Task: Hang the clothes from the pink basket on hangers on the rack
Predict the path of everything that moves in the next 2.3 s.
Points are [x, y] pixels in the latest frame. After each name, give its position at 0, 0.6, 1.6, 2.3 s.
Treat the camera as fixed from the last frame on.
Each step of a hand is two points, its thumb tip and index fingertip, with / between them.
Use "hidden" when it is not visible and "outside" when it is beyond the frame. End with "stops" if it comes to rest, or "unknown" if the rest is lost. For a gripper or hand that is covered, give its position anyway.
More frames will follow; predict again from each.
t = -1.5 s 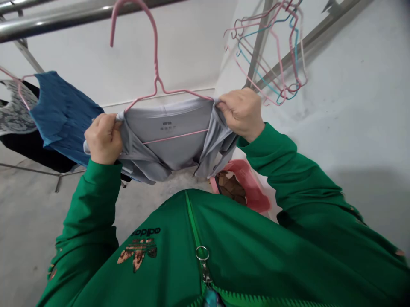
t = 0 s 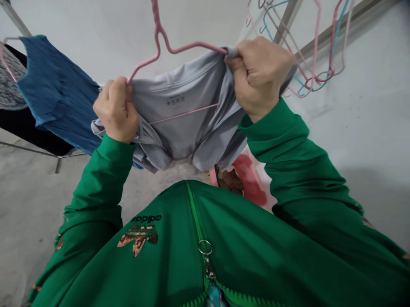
light gray shirt: [186, 119] [179, 133] hidden [86, 129]
pink wire hanger: [160, 43] [169, 76] hidden [2, 33]
left hand: [127, 86]/[131, 87] [128, 95]/[134, 93] [114, 161]/[118, 158] [110, 182]/[116, 179]
right hand: [221, 61]/[228, 66] [244, 121]/[243, 127] unknown

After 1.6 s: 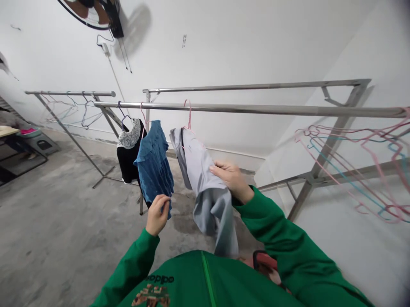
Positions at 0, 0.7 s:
left hand: [167, 201]/[171, 200] [151, 218]/[155, 217]

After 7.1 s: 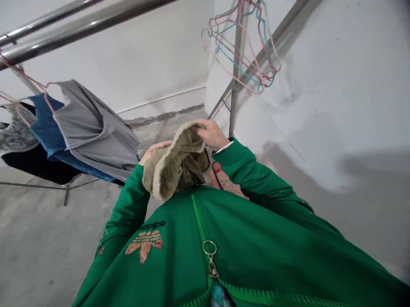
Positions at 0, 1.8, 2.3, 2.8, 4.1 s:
olive green shirt: [176, 162] [185, 163] [172, 168] [171, 159] [179, 157]
light pink wire hanger: hidden [241, 2] [239, 3] hidden [181, 129]
left hand: [165, 146]/[167, 144] [170, 143]/[165, 142] [163, 148]/[159, 148] [169, 138]/[167, 140] [157, 148]/[159, 135]
right hand: [188, 129]/[185, 132] [224, 70]/[226, 54] [241, 36]/[237, 43] unknown

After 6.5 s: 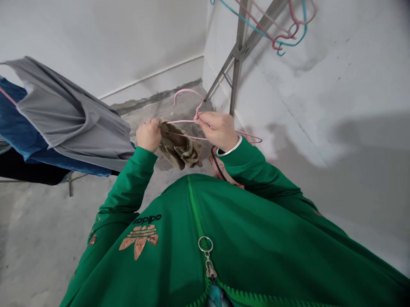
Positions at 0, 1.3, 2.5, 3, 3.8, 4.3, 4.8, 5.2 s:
olive green shirt: [178, 147] [172, 153] [160, 150] [164, 147] [179, 146] [179, 139] [183, 138] [182, 142]
light pink wire hanger: [197, 119] [152, 128] [134, 131] [140, 132] [169, 117] [185, 99] [174, 107] [173, 112]
left hand: [157, 128]/[162, 127] [146, 135]/[150, 133] [135, 133]/[134, 140] [143, 133]/[140, 141] [133, 139]/[131, 132] [122, 142]/[124, 143] [147, 130]/[149, 135] [150, 137]/[148, 138]
right hand: [194, 121]/[192, 124] [208, 126]/[207, 124] [207, 144]/[202, 139] [197, 126]/[193, 128] [207, 115]/[202, 117] [223, 103]/[218, 107] [213, 110]/[208, 112] [214, 112]/[209, 116]

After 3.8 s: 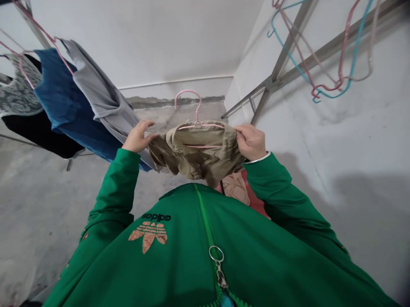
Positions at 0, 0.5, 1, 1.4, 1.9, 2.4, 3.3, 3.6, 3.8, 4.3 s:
olive green shirt: [199, 153] [203, 147] [206, 147] [203, 150] [196, 149] [193, 145] [213, 151] [188, 129] [165, 109] [154, 122]
light pink wire hanger: [198, 124] [221, 112] [208, 116] [206, 121] [194, 118] [187, 114] [187, 82] [130, 36] [100, 9] [99, 33]
left hand: [156, 134]/[155, 127] [146, 134]/[146, 135] [175, 130]/[175, 135] [177, 138]/[174, 138] [169, 130]/[169, 130] [164, 127]/[163, 127] [157, 143]/[159, 137] [165, 163]/[169, 160] [159, 168]/[164, 167] [157, 172]/[161, 172]
right hand: [237, 132]/[230, 132] [257, 126]/[250, 128] [245, 129]/[238, 130] [246, 132]/[238, 134] [239, 129]/[233, 129] [248, 125]/[242, 126] [242, 119]/[234, 123] [187, 96]/[183, 99] [156, 87]/[154, 89] [138, 92]/[136, 92]

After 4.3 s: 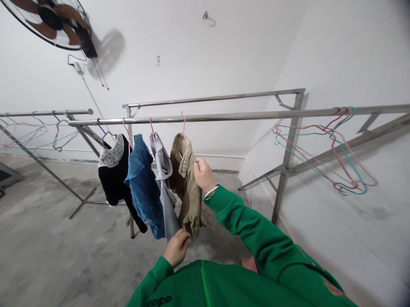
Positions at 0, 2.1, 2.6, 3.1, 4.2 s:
olive green shirt: [187, 183] [204, 166] stops
white lace top: hidden hidden hidden [298, 255] [229, 219]
left hand: [189, 238]/[192, 241] [224, 298]/[223, 302] [250, 280]/[249, 284] [313, 231]/[295, 211] [196, 194]/[186, 179]

